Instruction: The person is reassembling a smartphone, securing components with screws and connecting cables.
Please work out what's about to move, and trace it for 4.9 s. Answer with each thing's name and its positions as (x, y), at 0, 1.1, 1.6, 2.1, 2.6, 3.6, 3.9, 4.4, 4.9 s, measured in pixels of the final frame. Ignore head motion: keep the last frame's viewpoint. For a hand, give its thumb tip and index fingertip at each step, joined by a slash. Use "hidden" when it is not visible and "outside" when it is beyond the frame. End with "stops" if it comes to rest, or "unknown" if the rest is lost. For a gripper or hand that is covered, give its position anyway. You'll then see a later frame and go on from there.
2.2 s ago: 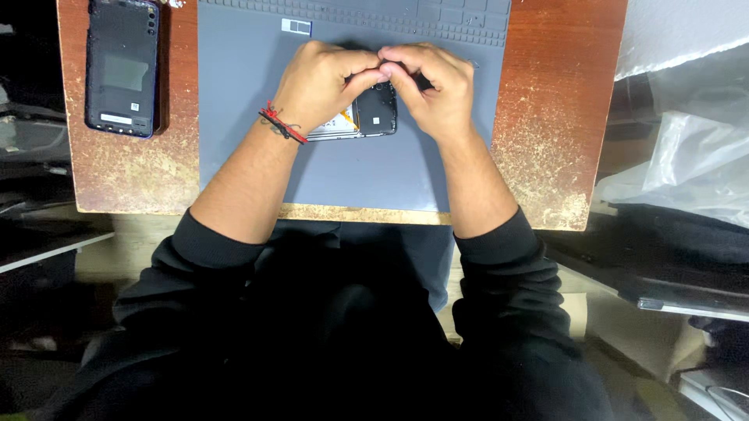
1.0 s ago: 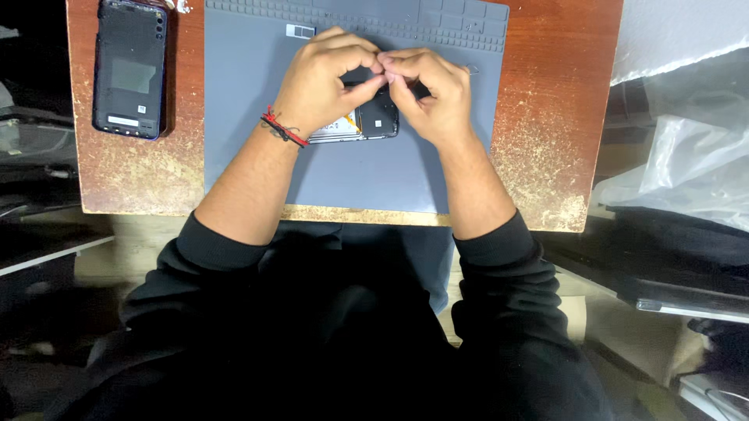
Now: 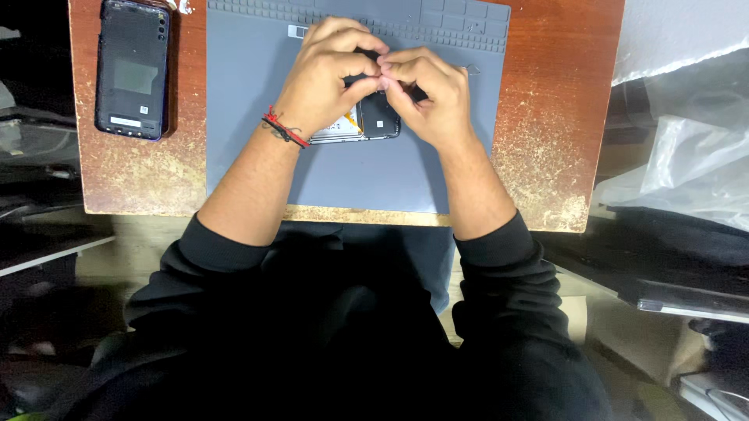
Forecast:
left hand: (388, 80)/(379, 79) (389, 81)/(382, 80) (388, 80)/(382, 83) (387, 79)/(381, 81) outside/(320, 3) outside/(315, 9) outside/(315, 10) (321, 4)/(326, 18) (325, 7)/(331, 21)
right hand: (381, 74)/(388, 77) (383, 74)/(395, 83) (382, 75)/(391, 80) (381, 74)/(388, 77) (412, 48)/(411, 46) (396, 33)/(385, 33) (379, 41)/(388, 33) (423, 81)/(418, 83) (413, 85)/(417, 88)

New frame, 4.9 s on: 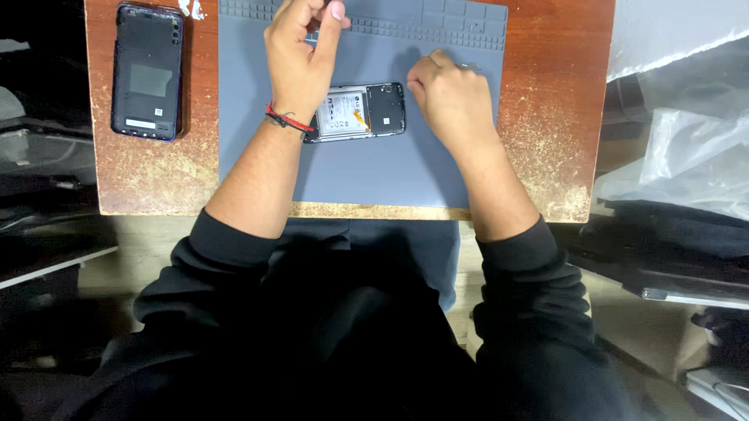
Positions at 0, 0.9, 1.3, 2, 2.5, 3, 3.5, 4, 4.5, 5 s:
left hand: (334, 6)/(338, 19) (335, 6)/(340, 23) (336, 7)/(339, 24) (336, 7)/(339, 23) (337, 10)/(341, 22) (339, 10)/(343, 23) (338, 10)/(341, 24) outside/(322, 13) outside/(311, 9) (305, 2)/(319, 14)
right hand: (415, 82)/(419, 86) (412, 89)/(412, 94) (412, 91)/(411, 93) (417, 91)/(410, 98) (417, 89)/(410, 96) (409, 95)/(412, 96) (410, 92)/(407, 94) (401, 94)/(402, 94) (423, 90)/(426, 90) (427, 94)/(430, 94)

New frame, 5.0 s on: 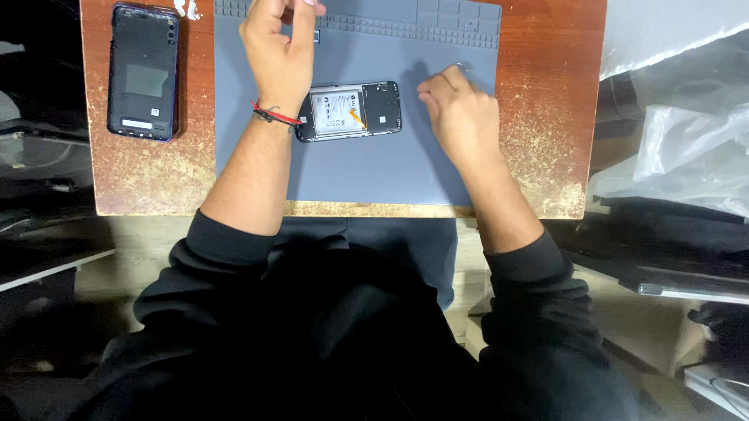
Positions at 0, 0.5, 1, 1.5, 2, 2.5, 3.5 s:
left hand: outside/(315, 12) outside/(316, 12) (307, 4)/(321, 17) (312, 0)/(322, 11) (322, 2)/(326, 20) (409, 89)/(401, 91) (407, 81)/(384, 91)
right hand: (422, 92)/(426, 92) (419, 85)/(423, 87) (421, 90)/(413, 89) (407, 93)/(404, 91) (408, 90)/(403, 91) (412, 82)/(418, 72) (406, 76)/(409, 69)

